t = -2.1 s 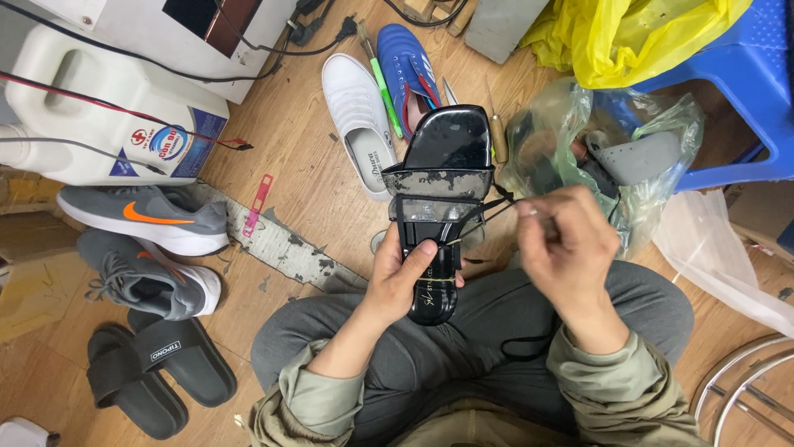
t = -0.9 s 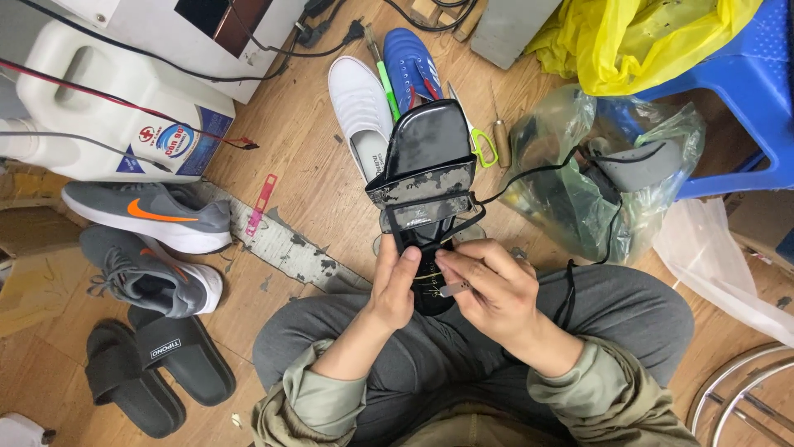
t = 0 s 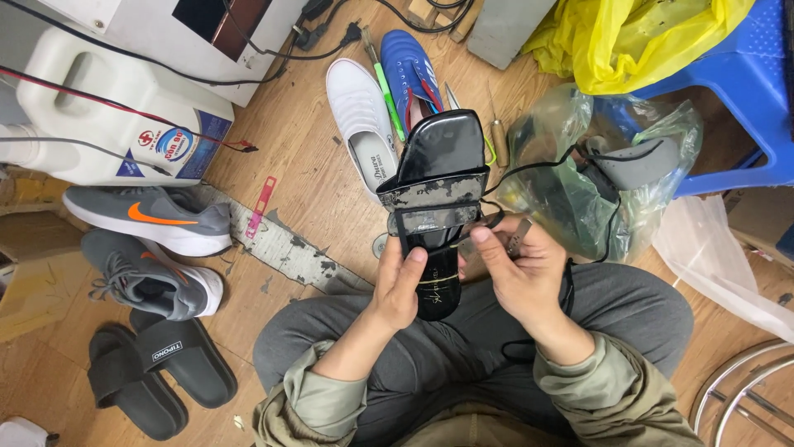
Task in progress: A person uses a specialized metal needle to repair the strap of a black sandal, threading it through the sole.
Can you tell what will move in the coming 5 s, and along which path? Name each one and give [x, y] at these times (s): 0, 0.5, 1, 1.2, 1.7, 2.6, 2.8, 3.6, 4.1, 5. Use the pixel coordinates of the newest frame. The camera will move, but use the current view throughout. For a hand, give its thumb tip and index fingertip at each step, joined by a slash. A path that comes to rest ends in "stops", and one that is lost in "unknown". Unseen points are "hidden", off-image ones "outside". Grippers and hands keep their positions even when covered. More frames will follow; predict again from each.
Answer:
black sandal with peeling straps: [435, 214] [433, 212] [433, 215] [425, 212] [437, 213] [412, 205] [402, 204] [391, 201] [408, 211] [427, 213]
metal tweezers: [517, 237] [503, 260] [505, 259] [502, 262] [508, 251] [490, 282] [482, 282] [523, 259] [548, 245] [457, 279]
long black lace: [527, 168] [528, 171] [528, 173] [527, 171] [523, 174] [511, 174] [503, 177] [506, 177] [508, 176] [514, 160]
left hand: [424, 250]/[436, 218] [425, 256]/[416, 204] [409, 262]/[415, 214] [407, 255]/[412, 209] [405, 254]/[428, 223] [405, 250]/[388, 204] [405, 263]/[404, 207] [426, 248]/[405, 227] [437, 272]/[415, 238] [433, 265]/[415, 209]
right hand: [477, 228]/[481, 224] [460, 245]/[462, 240] [473, 245]/[476, 238] [470, 245]/[472, 238] [464, 238]/[468, 234] [450, 271]/[455, 269] [451, 266]/[449, 265] [532, 240]/[494, 235] [544, 258]/[517, 243] [451, 248]/[442, 244]

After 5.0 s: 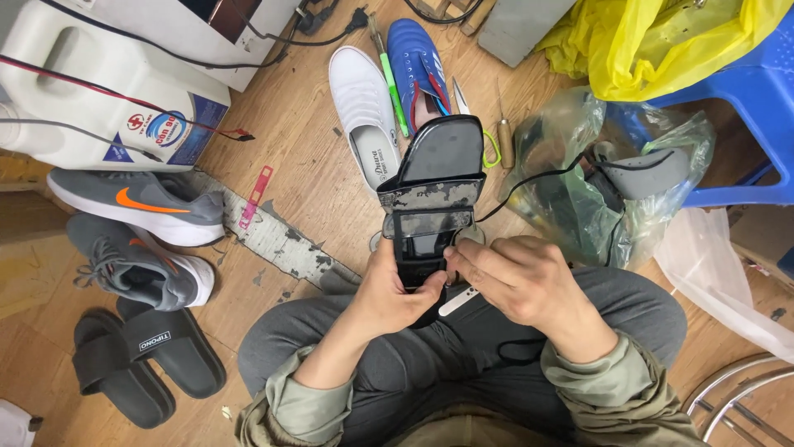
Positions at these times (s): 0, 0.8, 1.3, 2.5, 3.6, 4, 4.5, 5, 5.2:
black sandal with peeling straps: [433, 219] [437, 219] [430, 217] [432, 227] [419, 213] [412, 210] stops
metal tweezers: [464, 297] [461, 295] [461, 299] [532, 302] [517, 284] [509, 260] stops
long black lace: [533, 176] [535, 180] [536, 184] [554, 182] [540, 184] stops
left hand: [437, 273]/[421, 214] [439, 266]/[435, 242] [434, 253]/[423, 236] [435, 284]/[432, 252] [422, 243]/[425, 237] [416, 239]/[419, 232] stops
right hand: [460, 264]/[450, 258] [456, 272]/[458, 269] [455, 268]/[454, 271] [540, 312]/[488, 287] [502, 292]/[485, 272] [523, 262]/[487, 250] [534, 272]/[488, 255] stops

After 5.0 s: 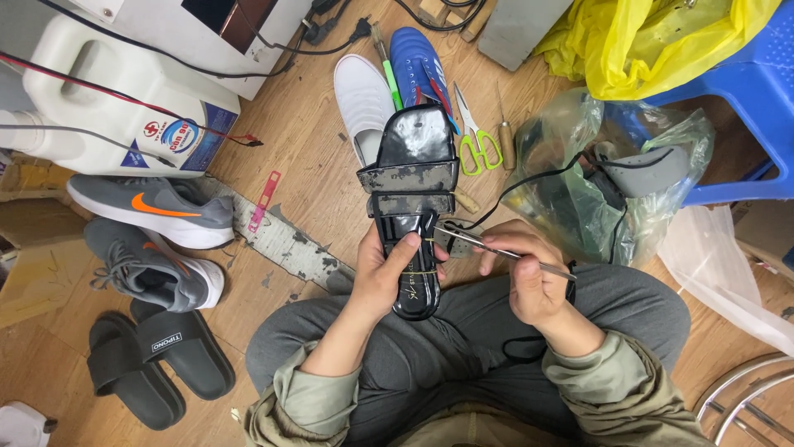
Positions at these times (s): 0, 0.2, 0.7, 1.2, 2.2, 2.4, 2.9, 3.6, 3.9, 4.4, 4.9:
metal tweezers: [506, 252] [503, 252] [501, 253] [504, 255] [476, 257] [493, 275] [517, 253] [517, 251] [508, 255] [502, 257] [502, 281]
right hand: [532, 259]/[486, 242] [531, 258]/[482, 243] [523, 253]/[487, 245] [526, 259]/[484, 246] [505, 288]/[480, 265] [481, 294]/[476, 273] [543, 256]/[505, 243] [548, 258]/[505, 245] [537, 264]/[492, 247] [518, 255]/[499, 239] [495, 282]/[484, 270]

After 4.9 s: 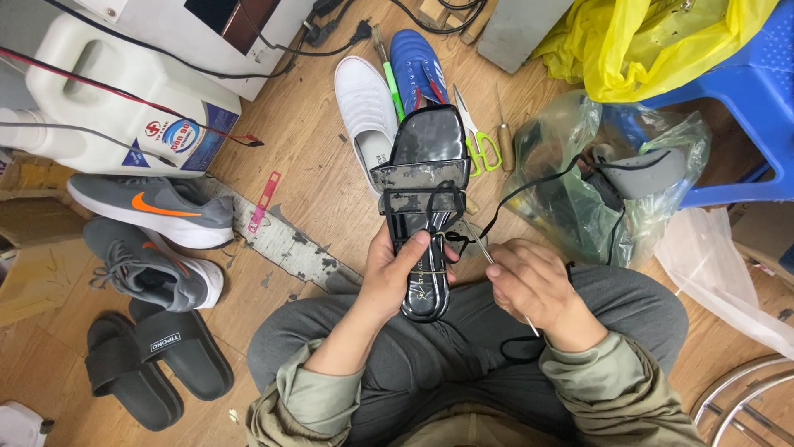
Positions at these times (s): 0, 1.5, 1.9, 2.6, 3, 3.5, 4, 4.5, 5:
metal tweezers: [502, 279] [495, 254] [522, 263] [497, 258] [498, 259] [499, 266] [529, 257] [596, 203] [483, 246]
long black lace: [531, 183] [522, 181] [523, 181] [525, 181] [526, 181] [526, 181] [519, 185] [518, 198] [520, 196]
right hand: [495, 280]/[484, 269] [516, 259]/[481, 246] [524, 273]/[510, 256] [517, 267]/[482, 253] [502, 257]/[484, 250] [499, 263]/[481, 255] [514, 255]/[509, 262] [594, 199]/[575, 186] [454, 243]/[455, 233]

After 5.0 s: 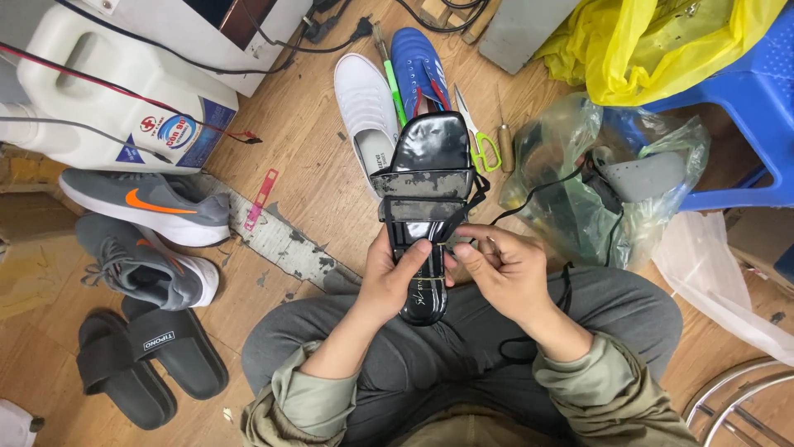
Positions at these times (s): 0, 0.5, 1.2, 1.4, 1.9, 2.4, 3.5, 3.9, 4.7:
black sandal with peeling straps: [424, 215] [434, 214] [440, 220] [430, 216] [430, 213] [432, 213] [426, 213] [431, 212] [416, 208]
metal tweezers: [489, 248] [483, 248] [692, 148] [624, 180] [485, 245] [517, 236] [491, 239] [506, 225] [503, 277]
long black lace: [527, 199] [534, 192] [532, 187] [549, 329] [494, 183] [491, 209] [482, 202] [485, 202] [461, 222]
left hand: [429, 243]/[427, 238] [431, 241]/[430, 219] [442, 246]/[438, 237] [432, 240]/[429, 239] [433, 240]/[420, 208] [439, 240]/[437, 234] [433, 253]/[426, 228] [435, 247]/[436, 227] [398, 236]/[416, 220]
right hand: [460, 244]/[460, 234] [454, 241]/[459, 243] [684, 122]/[679, 131] [530, 209]/[524, 224] [451, 236]/[455, 231] [487, 220]/[491, 222] [452, 247]/[463, 255] [460, 221]/[463, 230] [459, 267]/[455, 273]

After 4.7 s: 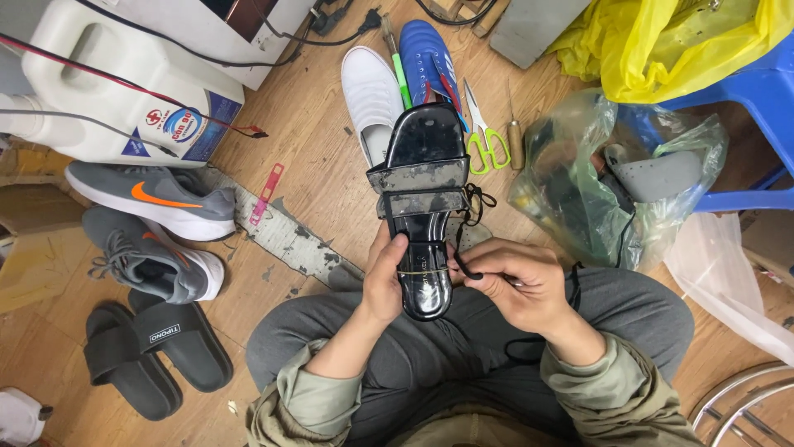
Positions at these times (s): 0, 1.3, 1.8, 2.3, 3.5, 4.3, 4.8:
black sandal with peeling straps: [422, 207] [383, 194] [412, 202] [436, 216] [444, 219] [435, 214] [427, 212]
metal tweezers: [511, 281] [674, 372] [536, 258] [514, 282] [477, 290] [522, 285] [545, 254]
long black lace: [469, 223] [502, 299] [473, 232] [482, 222] [492, 224] stops
left hand: [404, 236]/[422, 220] [420, 234]/[406, 214] [444, 254]/[427, 230] [458, 274]/[443, 244] [449, 257]/[438, 240] [451, 244]/[446, 245] [436, 241]/[437, 245]
right hand: [466, 269]/[462, 275] [632, 382]/[599, 393] [495, 234]/[479, 238] [469, 250]/[459, 246] [470, 261]/[468, 258] [497, 268]/[483, 257] [574, 262]/[525, 252]

